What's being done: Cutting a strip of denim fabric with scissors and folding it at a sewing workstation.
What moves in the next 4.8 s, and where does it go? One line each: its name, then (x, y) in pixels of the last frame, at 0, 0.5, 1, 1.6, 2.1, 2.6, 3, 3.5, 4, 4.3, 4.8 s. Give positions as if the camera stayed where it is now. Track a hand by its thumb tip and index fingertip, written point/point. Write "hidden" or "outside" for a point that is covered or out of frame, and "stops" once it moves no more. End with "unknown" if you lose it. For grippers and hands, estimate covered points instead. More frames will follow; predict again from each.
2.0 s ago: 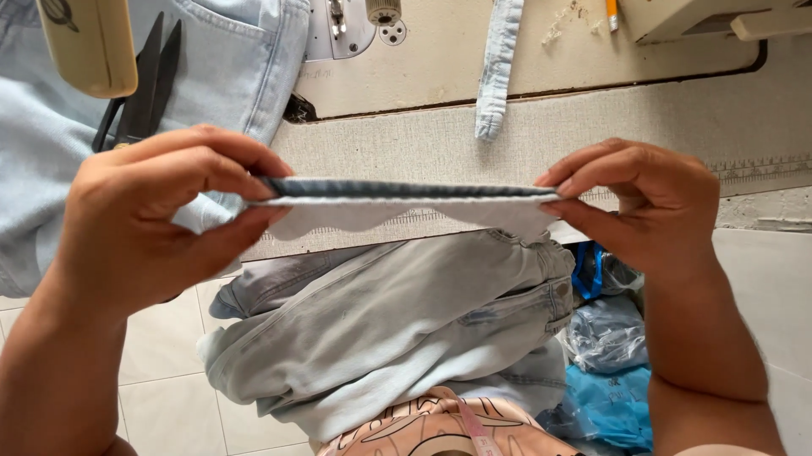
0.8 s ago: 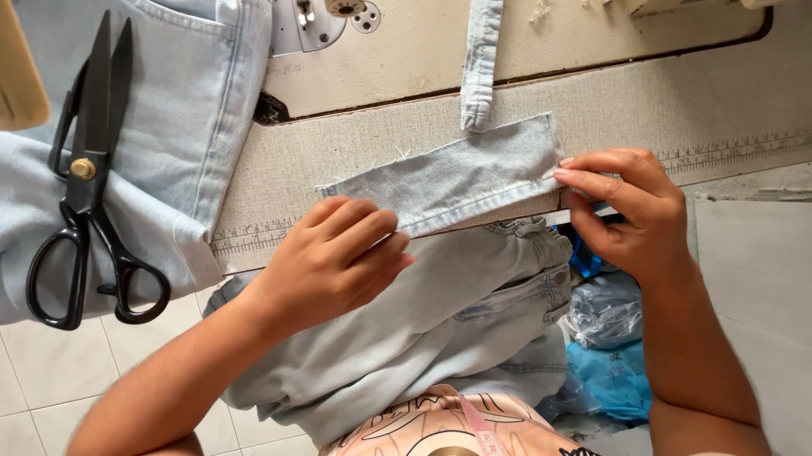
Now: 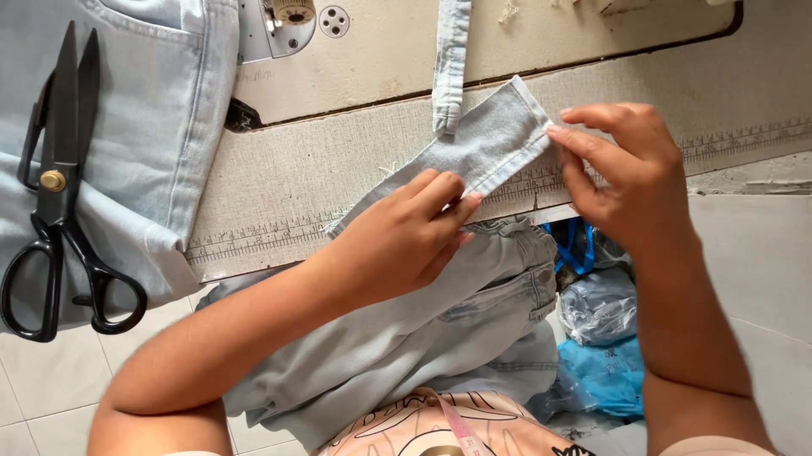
light-blue denim hem piece: (457, 155) (443, 174) (446, 122) (434, 134) (441, 136) (454, 131) (439, 153) (440, 156) (440, 160) (438, 164) (434, 163)
large black tailor's scissors: (55, 182) (55, 182) (55, 182) (55, 182) (51, 182) (89, 257) (209, 355) (303, 361) (325, 340) stops
left hand: (470, 235)/(475, 198) (422, 62)/outside (410, 259)/(427, 228) (84, 295)/(48, 273) (112, 305)/(32, 263) (93, 389)/(115, 342) (216, 453)/(222, 418) outside/(281, 441) (265, 436)/(268, 423) (270, 435)/(274, 423) (275, 432)/(270, 424)
right hand: (561, 140)/(552, 129) (449, 203)/(531, 104) (456, 153)/(522, 36) (412, 200)/(461, 89) (444, 261)/(430, 263) (426, 230)/(401, 246) (400, 256)/(389, 270) (403, 254)/(397, 259) (410, 268)/(405, 265) (408, 276)/(407, 270) (403, 278)/(407, 273)

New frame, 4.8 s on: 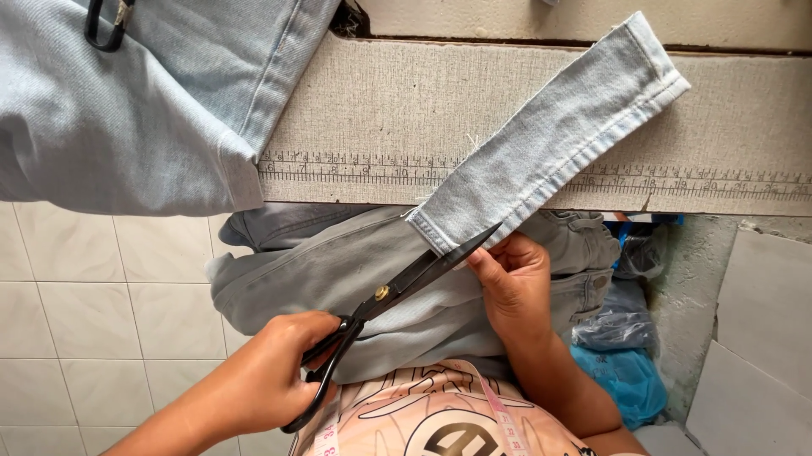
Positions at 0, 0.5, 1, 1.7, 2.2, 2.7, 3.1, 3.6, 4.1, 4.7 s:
light-blue denim hem piece: (549, 137) (541, 141) (532, 149) (529, 154) (530, 153) (529, 154) (525, 157) (525, 156) (516, 164) (509, 169)
left hand: (306, 374)/(304, 366) (306, 378)/(302, 368) (317, 380)/(307, 369) (323, 382)/(319, 367) (319, 387)/(305, 377) (314, 381)/(307, 373) (324, 387)/(314, 373) (316, 386)/(302, 382) (332, 384)/(317, 371) (322, 378)/(321, 365)
right hand: (471, 253)/(475, 249) (462, 256)/(465, 242) (453, 262)/(457, 252) (453, 266)/(455, 251) (451, 265)/(452, 246) (469, 252)/(470, 240) (464, 258)/(466, 243) (462, 253)/(465, 235) (468, 255)/(467, 246) (458, 264)/(462, 261)

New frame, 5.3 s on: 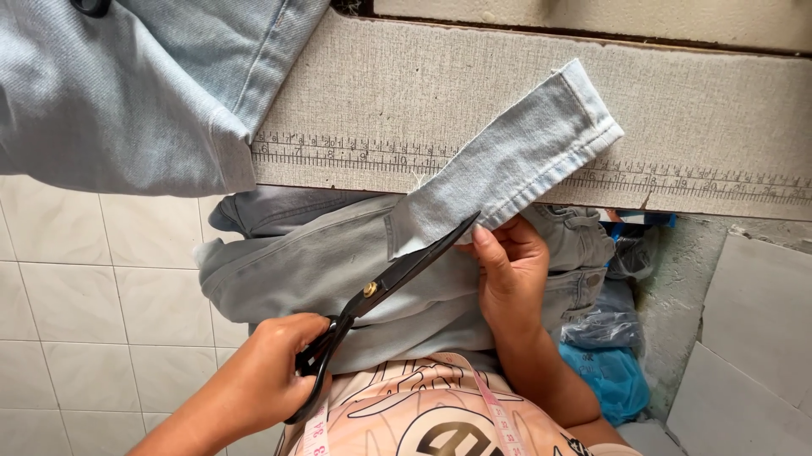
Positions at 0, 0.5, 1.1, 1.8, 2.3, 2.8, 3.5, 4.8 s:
light-blue denim hem piece: (507, 162) (501, 168) (500, 172) (496, 177) (492, 187) (493, 189) (486, 191) (474, 203)
large black tailor's scissors: (369, 290) (377, 284) (376, 287) (374, 285) (383, 285) (378, 285) (394, 274) (391, 271)
left hand: (306, 373)/(295, 361) (315, 366)/(304, 355) (312, 369)/(303, 358) (308, 362)/(294, 358) (314, 365)/(307, 356) (305, 361)/(293, 352) (321, 359)/(319, 342) (312, 350)/(315, 338)
right hand: (479, 230)/(480, 212) (461, 243)/(463, 222) (477, 234)/(479, 218) (464, 237)/(466, 218) (490, 235)/(491, 225) (486, 235)/(490, 213) (491, 237)/(494, 225) (491, 235)/(498, 209)

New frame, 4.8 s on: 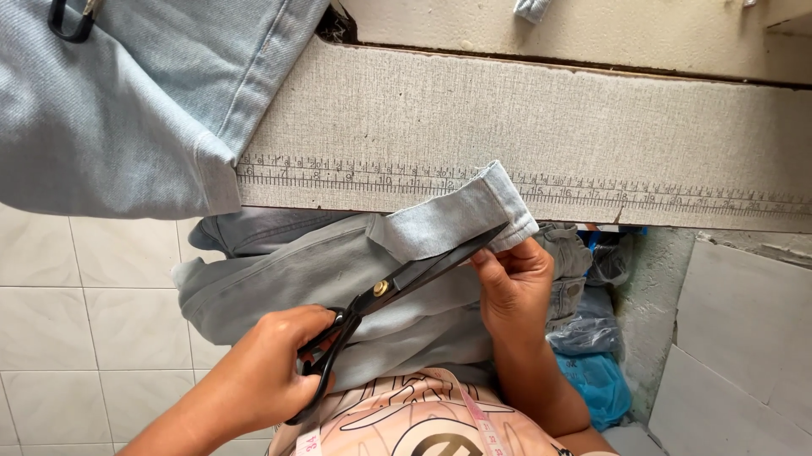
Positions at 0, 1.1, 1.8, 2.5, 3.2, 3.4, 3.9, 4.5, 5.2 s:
light-blue denim hem piece: (459, 220) (463, 227) (465, 223) (489, 238) (643, 240) (691, 169) (530, 142) (585, 184) (434, 77)
large black tailor's scissors: (379, 289) (397, 287) (392, 289) (396, 274) (395, 29) (429, 15) stops
small black thread snips: (74, 16) (74, 16) (74, 16) (74, 16) (74, 16) (74, 16) (259, 75) (501, 152) (511, 164)
left hand: (300, 372)/(304, 360) (320, 370)/(316, 348) (322, 365)/(321, 353) (340, 348)/(320, 342) (420, 157)/(346, 126) (422, 106)/(331, 98) outside (565, 149)/(567, 144) (465, 206)/(456, 217)
right hand: (476, 252)/(482, 226) (496, 253)/(508, 259) (506, 246)/(511, 234) (493, 238)/(495, 229) (696, 262)/(733, 204) outside (602, 107)/(621, 52) (638, 144)/(642, 106) (504, 179)/(510, 194)

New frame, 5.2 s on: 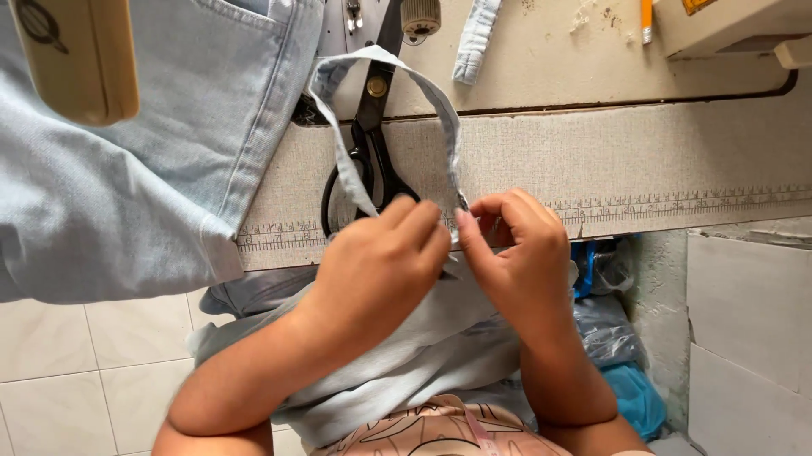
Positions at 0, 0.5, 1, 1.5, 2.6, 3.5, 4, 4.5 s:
light-blue denim hem piece: (387, 139) (472, 201) (482, 200) (486, 202) (484, 204) stops
small black thread snips: (431, 213) (438, 218) (478, 241) (491, 251) (486, 263) (497, 257) (505, 253) (479, 282)
left hand: (432, 241)/(424, 252) (478, 199)/(521, 182) (473, 263)/(477, 221) (497, 269)/(479, 232) (501, 280)/(483, 240) (499, 273)/(481, 250) (505, 268)/(490, 253) (473, 258)/(505, 238)
right hand: (463, 213)/(471, 224) (531, 226)/(514, 226) (516, 235)/(507, 216) (525, 249)/(515, 236) (526, 249)/(515, 234) (516, 265)/(516, 251) (521, 269)/(526, 256) (514, 262)/(505, 252)

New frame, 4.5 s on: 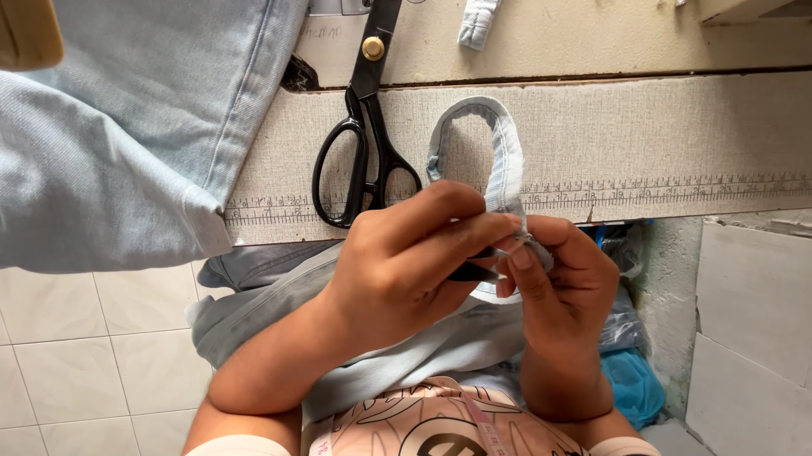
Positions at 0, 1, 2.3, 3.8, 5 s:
light-blue denim hem piece: (490, 187) (505, 187) (506, 194) (533, 144) (596, 126)
small black thread snips: (475, 267) (508, 237) (466, 240) outside (159, 22)
left hand: (471, 241)/(506, 220) (510, 250)/(501, 214) (510, 247)/(514, 201) outside (41, 50)/(64, 49)
right hand: (517, 246)/(508, 235) (530, 237)/(540, 213) (534, 245)/(520, 228) (605, 143)/(603, 132) (653, 63)/(631, 75)

